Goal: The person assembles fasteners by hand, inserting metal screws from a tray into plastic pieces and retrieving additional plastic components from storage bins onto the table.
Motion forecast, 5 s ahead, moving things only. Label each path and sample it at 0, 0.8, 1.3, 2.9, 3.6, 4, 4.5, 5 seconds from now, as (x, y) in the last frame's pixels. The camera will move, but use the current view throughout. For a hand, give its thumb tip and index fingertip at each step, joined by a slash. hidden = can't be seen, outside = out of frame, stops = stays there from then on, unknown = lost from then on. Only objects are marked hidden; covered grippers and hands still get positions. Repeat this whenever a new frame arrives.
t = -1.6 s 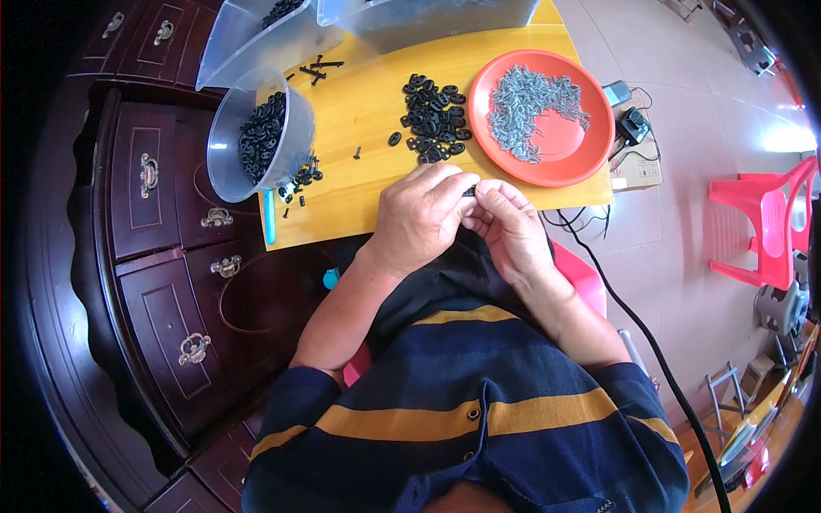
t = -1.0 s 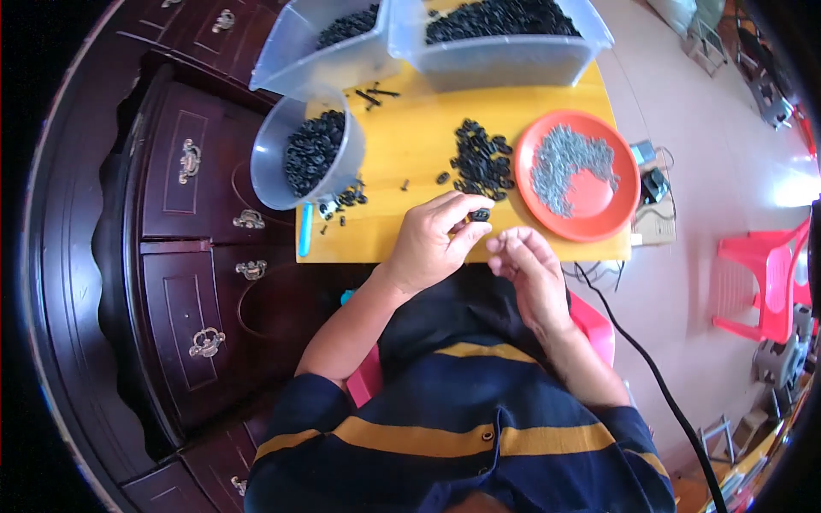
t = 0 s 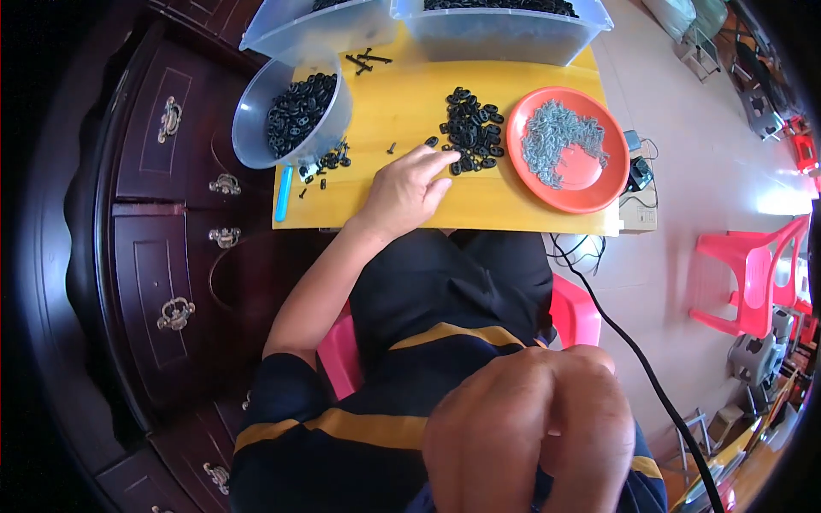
left hand: (445, 179)/(454, 157) (461, 182)/(458, 160) (463, 163)/(462, 154) (559, 144)/(557, 140) (566, 133)/(564, 126) (501, 165)/(503, 165) (496, 210)/(502, 207) (499, 216)/(510, 214)
right hand: outside outside (451, 283)/(443, 281) (474, 235)/(470, 230) (478, 235)/(475, 229) (495, 228)/(491, 216) (517, 213)/(509, 211) (514, 210)/(506, 213)

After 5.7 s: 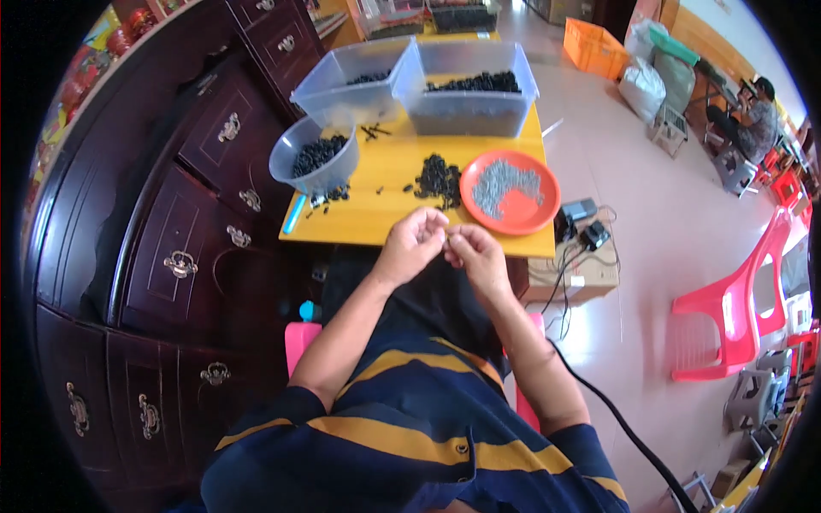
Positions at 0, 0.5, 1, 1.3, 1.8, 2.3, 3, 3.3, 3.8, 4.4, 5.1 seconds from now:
black oval plastic piece: hidden hidden hidden (447, 242) (445, 242) (444, 242) (461, 233) stops
black oval plastic piece: hidden hidden hidden hidden hidden hidden (439, 210) (443, 210) (436, 218) (440, 229) hidden
small silver metal screw: hidden hidden hidden (445, 238) (445, 238) (443, 240) (461, 229) stops
left hand: (443, 234)/(445, 224) (441, 239)/(441, 224) (437, 236)/(437, 221) (434, 238)/(436, 221) (433, 238)/(434, 223) (436, 238)/(438, 223) (433, 213)/(437, 201) (438, 212)/(438, 204) (436, 223)/(438, 209) (442, 237)/(446, 221) (431, 224)/(436, 222)
right hand: (454, 237)/(450, 234) (451, 240)/(450, 242) (454, 241)/(452, 239) (450, 242)/(450, 235) (448, 243)/(448, 237) (448, 245)/(448, 239) (466, 232)/(468, 224) stops

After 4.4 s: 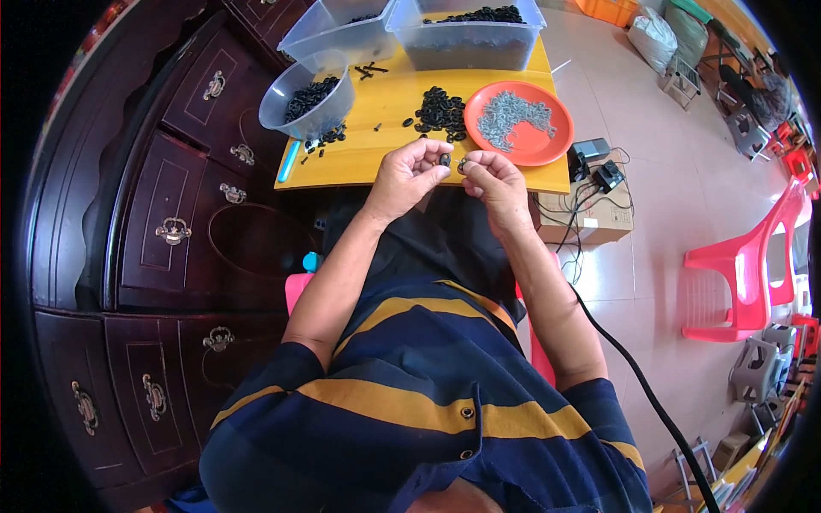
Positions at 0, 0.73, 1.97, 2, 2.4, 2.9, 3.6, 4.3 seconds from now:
left hand: (445, 169)/(450, 151) (433, 154)/(439, 153) (444, 175)/(451, 157) (445, 176)/(452, 158) (444, 174)/(454, 159) (460, 174)/(461, 150) (461, 175)/(462, 158) (444, 169)/(458, 155)
right hand: (468, 164)/(468, 157) (469, 164)/(469, 157) (460, 168)/(461, 163) (460, 168)/(461, 163) (460, 171)/(458, 169) (467, 162)/(461, 165) (474, 160)/(467, 165) (461, 167)/(455, 169)

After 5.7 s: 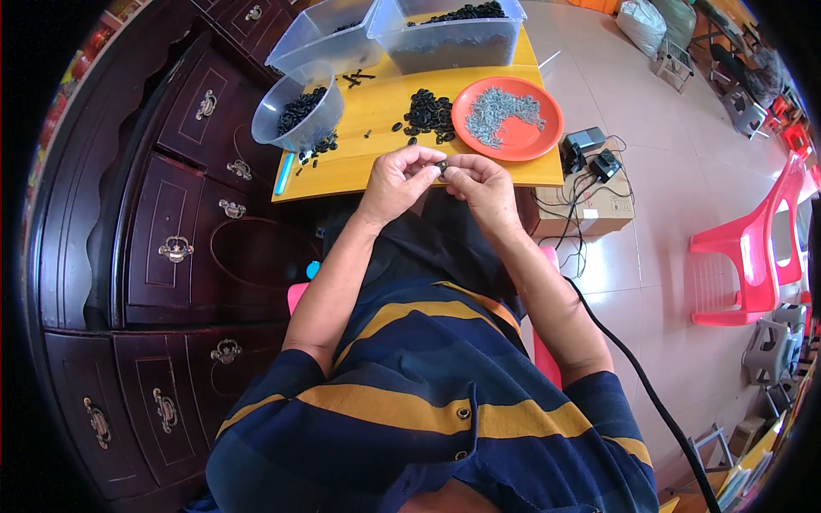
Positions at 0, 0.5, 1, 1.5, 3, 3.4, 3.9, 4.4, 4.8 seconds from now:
left hand: (436, 170)/(443, 160) (451, 180)/(456, 158) (448, 179)/(448, 157) (446, 177)/(447, 158) (442, 181)/(445, 165) (345, 71)/(350, 63) (422, 140)/(425, 132) (441, 152)/(438, 146) (435, 170)/(433, 165)
right hand: (448, 168)/(448, 162) (452, 166)/(447, 169) (456, 164)/(452, 167) (454, 164)/(451, 169) (454, 174)/(449, 181) (406, 192)/(408, 194) (407, 188)/(408, 189) (410, 189)/(411, 189) (411, 214)/(410, 221)

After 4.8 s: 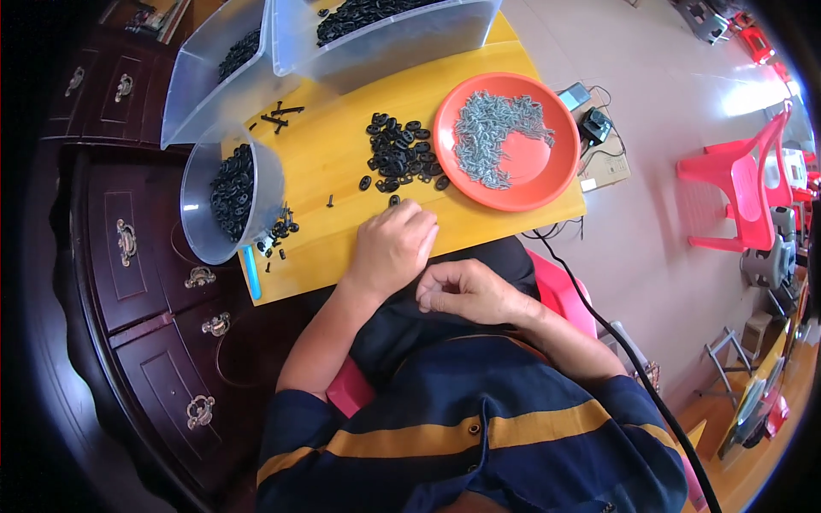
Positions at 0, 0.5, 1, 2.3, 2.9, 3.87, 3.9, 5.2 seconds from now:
black oval plastic piece: hidden hidden (471, 242) (453, 296) hidden (448, 209) (449, 210) (456, 206)
left hand: (434, 230)/(430, 226) (458, 254)/(462, 247) (467, 253)/(472, 246) (503, 153)/(502, 149) (506, 143)/(505, 135) (426, 205)/(427, 190) (427, 205)/(428, 189) (381, 217)/(377, 202)
right hand: (428, 298)/(427, 303) (477, 245)/(464, 255) (481, 245)/(477, 252) (460, 299)/(469, 301) (464, 251)/(451, 245) (457, 205)/(452, 194) (457, 207)/(451, 195) (464, 202)/(469, 193)

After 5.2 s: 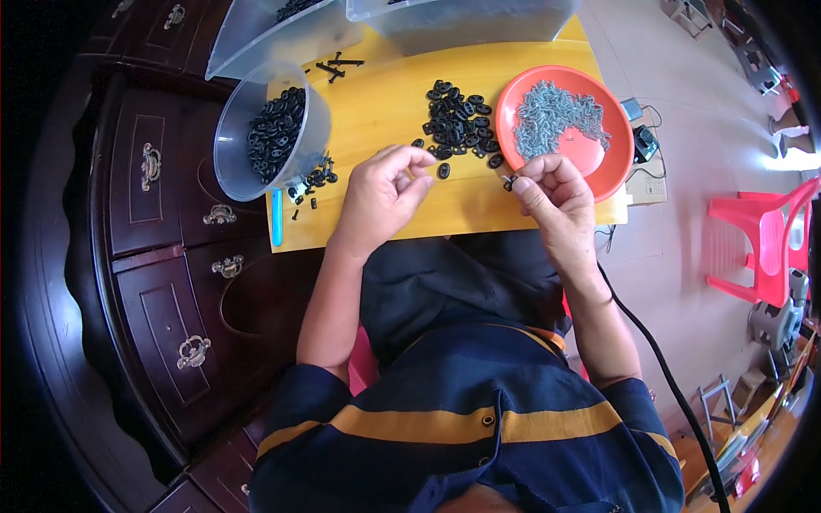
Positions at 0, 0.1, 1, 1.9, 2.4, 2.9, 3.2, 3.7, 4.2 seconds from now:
black oval plastic piece: (509, 185) (506, 189) (497, 198) (493, 202) (490, 205) (490, 205) (490, 205) (502, 192) (506, 194)
black oval plastic piece: (444, 171) (444, 171) (445, 181) (471, 193) (476, 198) (483, 203) (483, 202) (497, 189) (504, 190)
small silver metal screw: (504, 178) (503, 181) (492, 193) (488, 198) (487, 201) hidden hidden hidden hidden
left hand: (428, 182)/(427, 166) (428, 188)/(427, 172) (449, 188)/(444, 177) (471, 207)/(477, 179) (474, 213)/(483, 183) (480, 217)/(493, 194) (482, 217)/(493, 192) (506, 205)/(504, 158) (506, 198)/(507, 176)
right hand: (518, 182)/(524, 174) (517, 184)/(521, 176) (505, 196)/(510, 186) (501, 200)/(503, 190) (498, 203)/(500, 192) (497, 202)/(504, 193) (498, 200)/(505, 192) (509, 191)/(519, 181) (524, 178)/(524, 175)

